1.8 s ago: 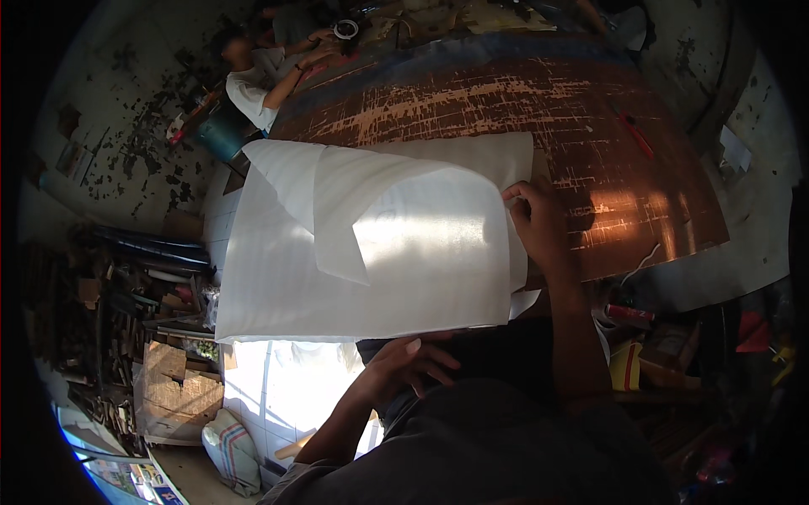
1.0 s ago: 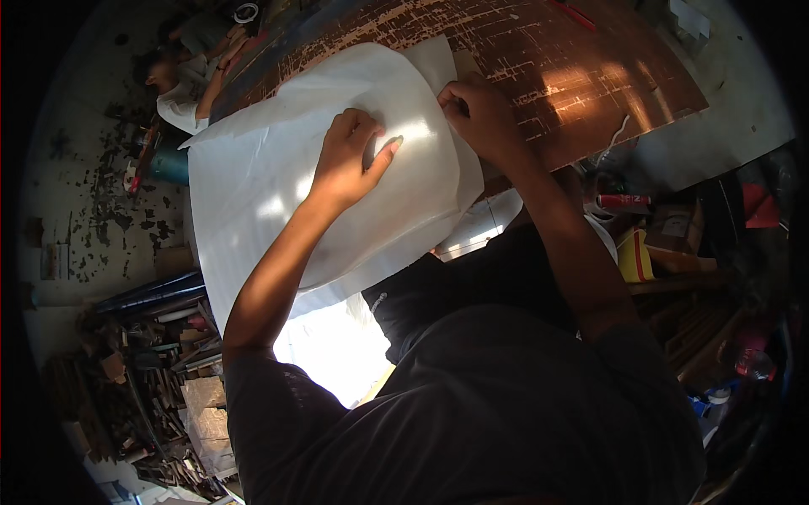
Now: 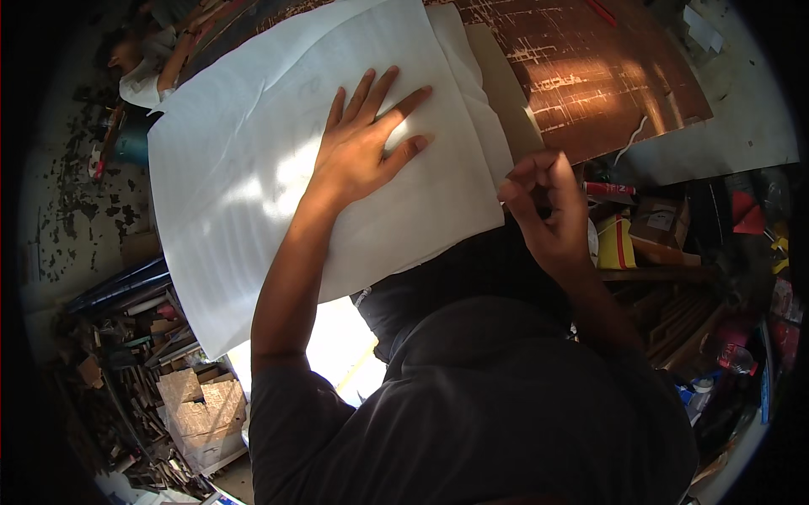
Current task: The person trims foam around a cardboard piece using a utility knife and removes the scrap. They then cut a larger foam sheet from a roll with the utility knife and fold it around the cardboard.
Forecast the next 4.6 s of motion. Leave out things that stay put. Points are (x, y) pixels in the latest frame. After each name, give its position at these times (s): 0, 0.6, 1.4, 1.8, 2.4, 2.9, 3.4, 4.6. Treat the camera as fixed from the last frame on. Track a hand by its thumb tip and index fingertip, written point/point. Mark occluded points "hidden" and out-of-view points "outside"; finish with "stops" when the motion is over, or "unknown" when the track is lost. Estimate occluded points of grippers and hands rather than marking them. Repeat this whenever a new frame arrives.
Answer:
white foam sheet: (316, 158) (326, 154) (316, 167) (323, 177) (328, 166) (326, 162) (328, 159) (349, 129)
right hand: (499, 191)/(512, 171) (479, 230)/(513, 174) (476, 220)/(482, 166) (497, 212)/(487, 180) (502, 205)/(516, 162) (499, 181)/(488, 147) (496, 190)/(492, 181) (539, 189)/(517, 186)

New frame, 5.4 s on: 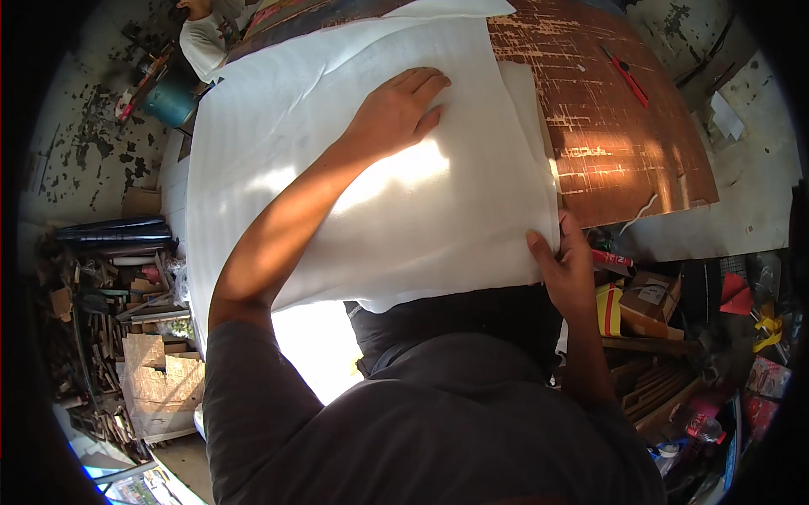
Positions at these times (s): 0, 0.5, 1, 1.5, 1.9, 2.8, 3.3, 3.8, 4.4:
white foam sheet: (373, 158) (362, 171) (363, 171) (358, 152) (342, 115) (364, 125) (355, 139) (341, 148) (323, 142)
left hand: (439, 112)/(444, 84) (349, 133)/(357, 108) (205, 248)/(193, 245) (171, 204)/(168, 197) (192, 132)/(169, 115) (404, 212)/(425, 172) (405, 195)/(427, 170) (408, 188)/(430, 165) (421, 199)/(438, 160)
right hand: (530, 231)/(534, 215) (587, 218)/(586, 216) (597, 205)/(594, 200) (607, 154)/(598, 142) (512, 137)/(517, 118) (540, 142)/(547, 125) (492, 227)/(501, 208) (360, 277)/(353, 244) (275, 293)/(261, 252)

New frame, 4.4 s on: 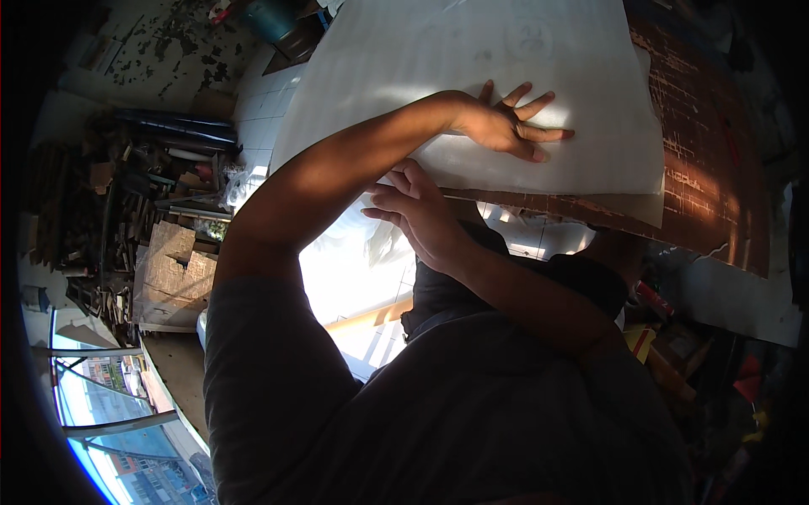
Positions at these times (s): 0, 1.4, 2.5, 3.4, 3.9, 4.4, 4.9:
white foam sheet: (474, 76) (486, 93) (476, 99) (487, 75) (500, 65) (505, 73) (551, 62)
left hand: (544, 163)/(562, 137) (537, 161)/(555, 133) (305, 199)/(310, 170) (307, 162)/(312, 144) (364, 76)/(359, 52) (341, 79)/(341, 57) (550, 64)/(562, 46)
right hand: (374, 200)/(370, 157) (524, 162)/(510, 137) (573, 147)/(572, 109) (572, 148)/(574, 112) (568, 147)/(571, 112) (563, 146)/(571, 113) unknown

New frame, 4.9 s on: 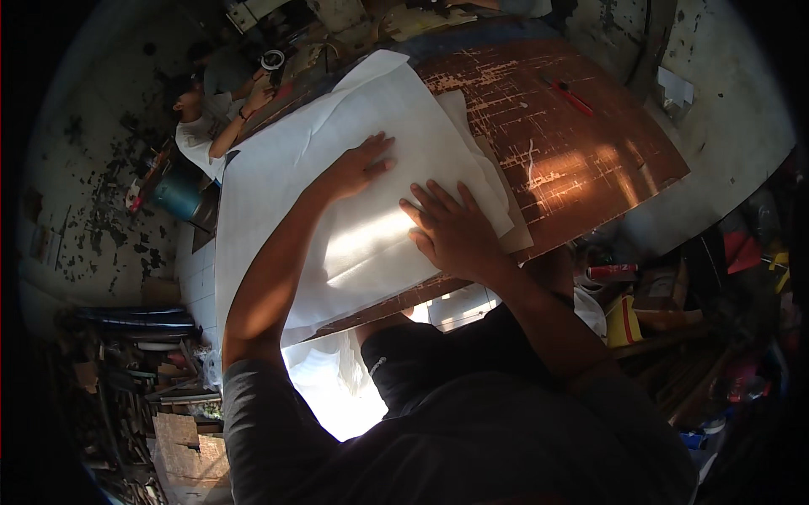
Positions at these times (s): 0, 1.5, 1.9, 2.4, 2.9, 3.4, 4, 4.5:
white foam sheet: (348, 196) (331, 193) (324, 204) stops
brown cardboard piece: (517, 235) (510, 245) (507, 245) (651, 154) (577, 107) (399, 157) (429, 178) (441, 179)
left hand: (385, 164)/(389, 139) (440, 130)/(430, 109) (435, 120)/(427, 102) (445, 135)/(435, 115) (445, 134)/(432, 115) (374, 124)/(388, 111) (322, 128)/(356, 109) (371, 124)/(371, 112)

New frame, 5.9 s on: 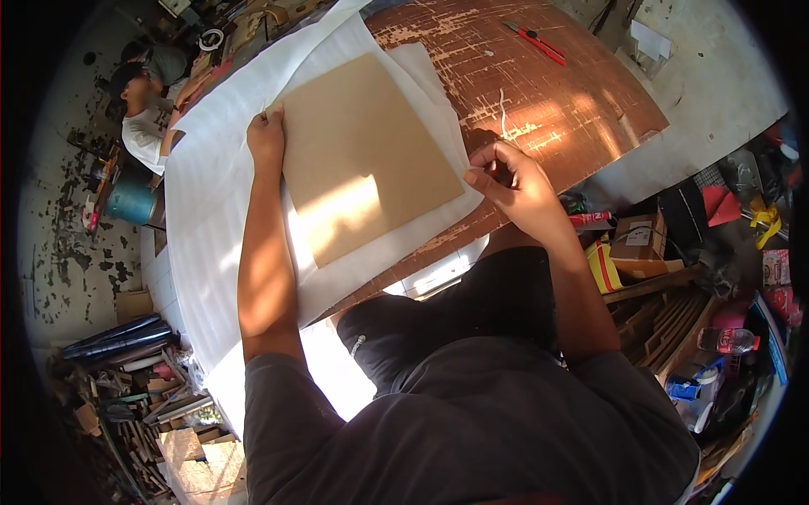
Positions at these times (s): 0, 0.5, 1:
right hand: (468, 175)/(478, 167) (486, 174)/(485, 147) (468, 191)/(470, 159)

